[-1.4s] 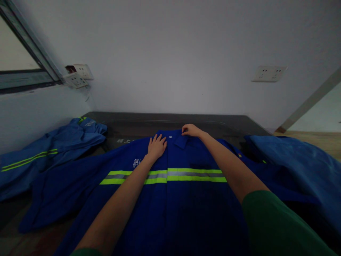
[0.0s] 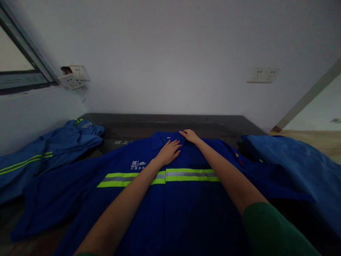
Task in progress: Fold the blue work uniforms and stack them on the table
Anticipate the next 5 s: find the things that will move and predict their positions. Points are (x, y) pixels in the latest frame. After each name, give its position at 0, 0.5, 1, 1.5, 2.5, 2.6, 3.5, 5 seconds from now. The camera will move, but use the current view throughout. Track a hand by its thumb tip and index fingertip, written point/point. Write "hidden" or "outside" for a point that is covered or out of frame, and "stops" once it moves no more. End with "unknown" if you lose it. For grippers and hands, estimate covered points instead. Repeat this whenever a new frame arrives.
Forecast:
dark blue work shirt with reflective stripe: (165, 203) (165, 203) (166, 204) (165, 204) (165, 202) (165, 202) (176, 204) (168, 212)
left hand: (180, 151)/(182, 146) (179, 152)/(182, 146) (158, 141)/(160, 135) (158, 142)/(158, 136) (159, 142)/(158, 135) (159, 141)/(158, 135) (198, 156)/(197, 148) unknown
right hand: (179, 133)/(181, 135) (179, 133)/(181, 132) (181, 133)/(185, 134) (186, 133)/(188, 132) (223, 141)/(223, 140) (229, 141)/(227, 141) (286, 148)/(285, 146) (147, 147)/(147, 141)

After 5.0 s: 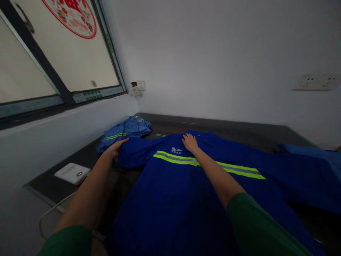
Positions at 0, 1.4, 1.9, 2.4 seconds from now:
dark blue work shirt with reflective stripe: (194, 191) (189, 186) (190, 189) (195, 194)
right hand: (183, 139)/(183, 135) (155, 145)/(155, 140) (144, 164)/(140, 162) (134, 188)/(130, 189)

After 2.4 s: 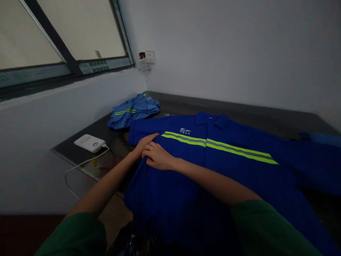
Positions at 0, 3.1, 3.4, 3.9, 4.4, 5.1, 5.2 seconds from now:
dark blue work shirt with reflective stripe: (202, 171) (208, 182) (210, 183) (211, 187) (208, 183) (211, 191) (208, 184)
left hand: (154, 143)/(159, 135) (141, 231)/(140, 217) (173, 207)/(176, 189) (162, 218)/(170, 203) (193, 233)/(200, 215) outside outside

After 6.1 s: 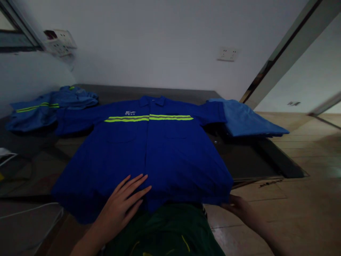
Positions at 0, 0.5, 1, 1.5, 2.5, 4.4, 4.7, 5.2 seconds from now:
dark blue work shirt with reflective stripe: (148, 144) (146, 142) (146, 142) (144, 142) (149, 148) (153, 141) (141, 144) (149, 143)
left hand: (138, 198)/(152, 187) (96, 184)/(98, 168) (94, 184)/(96, 167) (78, 203)/(80, 198) (96, 245)/(109, 229) (105, 224)/(111, 211) (97, 212)/(102, 222) (100, 167)/(99, 170)
right hand: (223, 204)/(225, 208) (197, 149)/(195, 142) (149, 128)/(150, 121) (89, 126)/(85, 121) (135, 99)/(130, 98) (126, 100)/(129, 98) (117, 113)/(117, 111) (135, 150)/(128, 146)

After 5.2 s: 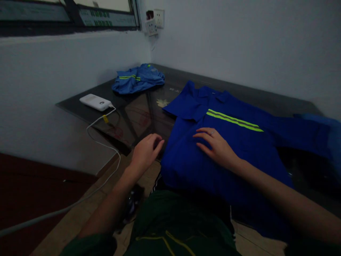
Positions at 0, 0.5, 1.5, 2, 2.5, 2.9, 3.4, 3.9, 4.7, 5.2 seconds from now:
dark blue work shirt with reflective stripe: (216, 142) (222, 145) (219, 149) (218, 145) (223, 138) (218, 139) (220, 132) (221, 128) (217, 134) (218, 129)
left hand: (165, 143)/(161, 145) (172, 130)/(169, 130) (158, 183)/(158, 179) (165, 182)/(163, 175) (167, 139)/(168, 144) (175, 101)/(170, 95) (198, 71)/(198, 69) (199, 78)/(198, 84) (199, 86)/(196, 90) (199, 82)/(196, 86)
right hand: (198, 142)/(192, 135) (208, 172)/(204, 155) (195, 157)/(188, 156) (197, 164)/(186, 163) (194, 158)/(185, 160) (181, 117)/(181, 104) (205, 95)/(210, 82) (234, 96)/(233, 90) (236, 102)/(242, 102) (229, 105)/(237, 95)

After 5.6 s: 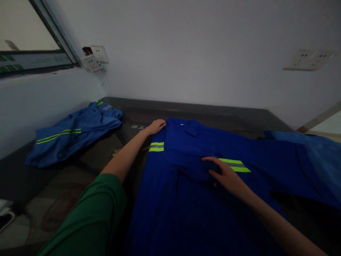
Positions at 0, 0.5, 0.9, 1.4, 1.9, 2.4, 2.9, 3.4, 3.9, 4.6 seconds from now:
dark blue work shirt with reflective stripe: (201, 189) (201, 193) (201, 194) (199, 192) (200, 175) (199, 175) (198, 176) (198, 177) (198, 177) (199, 191)
left hand: (165, 125)/(164, 127) (163, 133)/(165, 129) (165, 136)/(164, 131) (155, 122)/(156, 121) (152, 124)/(154, 119) (153, 124)/(156, 121) (151, 125)/(154, 118) (153, 125)/(158, 119) (155, 124)/(159, 125) (164, 125)/(161, 125)
right hand: (208, 168)/(202, 158) (175, 171)/(170, 169) (178, 168)/(172, 165) (176, 167)/(167, 166) (161, 123)/(157, 122) (158, 121)/(157, 122) (152, 123)/(157, 126) (155, 123)/(158, 126) (162, 125)/(166, 129) (202, 145)/(198, 139)

